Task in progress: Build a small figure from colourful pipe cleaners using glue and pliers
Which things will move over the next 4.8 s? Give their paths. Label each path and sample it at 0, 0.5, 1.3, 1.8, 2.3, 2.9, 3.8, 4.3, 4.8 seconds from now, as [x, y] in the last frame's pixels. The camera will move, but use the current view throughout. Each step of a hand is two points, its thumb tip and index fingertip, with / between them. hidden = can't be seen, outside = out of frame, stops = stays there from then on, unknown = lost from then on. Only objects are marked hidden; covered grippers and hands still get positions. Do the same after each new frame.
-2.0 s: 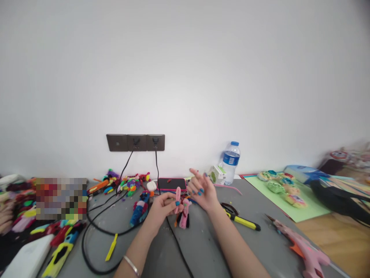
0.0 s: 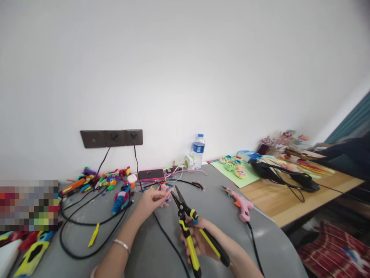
short pink pipe cleaner piece: [164, 190] [164, 190] [159, 183] [154, 181] [147, 177] [152, 178] [156, 181] [159, 181] [155, 179]
yellow and black pliers: [190, 224] [188, 226] [192, 192] [191, 189] stops
left hand: [169, 198]/[170, 199] [167, 198]/[170, 198] [160, 188]/[159, 189] [156, 183]/[156, 183] [150, 180]/[152, 189] [151, 182]/[150, 182] [152, 184]/[153, 185] [157, 187]/[158, 188] [151, 180]/[150, 182]
right hand: [193, 223]/[184, 233] [182, 226]/[182, 227] [190, 197]/[195, 191] [153, 178]/[154, 180] [157, 175]/[154, 176] [156, 175]/[156, 178] [159, 173]/[157, 174] stops

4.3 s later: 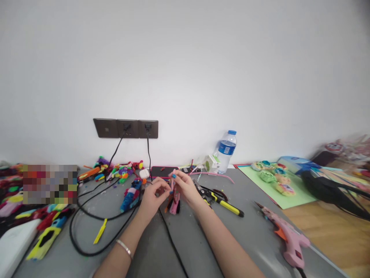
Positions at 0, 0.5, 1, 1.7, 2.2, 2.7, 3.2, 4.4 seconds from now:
short pink pipe cleaner piece: [172, 184] [167, 180] [171, 182] [170, 180] [169, 180] [164, 180] [163, 182] [170, 186]
left hand: [170, 190]/[170, 192] [163, 181]/[162, 182] [169, 185]/[168, 187] [167, 183]/[166, 185] [167, 184]/[167, 184] [161, 179]/[159, 180] [160, 180]/[158, 180] [174, 192]/[170, 195]

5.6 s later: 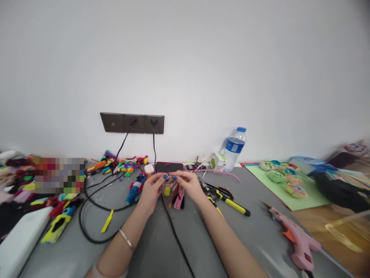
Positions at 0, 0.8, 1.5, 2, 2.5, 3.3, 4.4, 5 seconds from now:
short pink pipe cleaner piece: [170, 176] [173, 175] [171, 176] [173, 178] [171, 178] [171, 178] [173, 184] [168, 177]
left hand: [167, 176]/[168, 176] [170, 177]/[170, 176] [170, 177]/[171, 177] [172, 178]/[172, 180] [170, 177]/[171, 178] [171, 178]/[173, 178] [176, 186]/[175, 192] [169, 177]/[168, 178]
right hand: [174, 177]/[170, 177] [177, 173]/[177, 173] [175, 177]/[174, 176] [176, 174]/[177, 175] [173, 178]/[174, 179] [174, 177]/[174, 178] [175, 186]/[175, 184] [171, 179]/[171, 176]

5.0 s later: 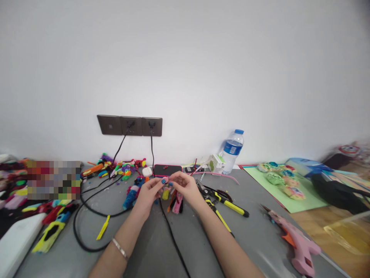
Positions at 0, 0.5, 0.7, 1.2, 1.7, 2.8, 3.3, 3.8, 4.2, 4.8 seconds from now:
left hand: [167, 181]/[167, 182] [169, 181]/[163, 190] [168, 183]/[161, 191] [168, 184]/[159, 192] [168, 182]/[161, 192] [167, 181]/[168, 184] stops

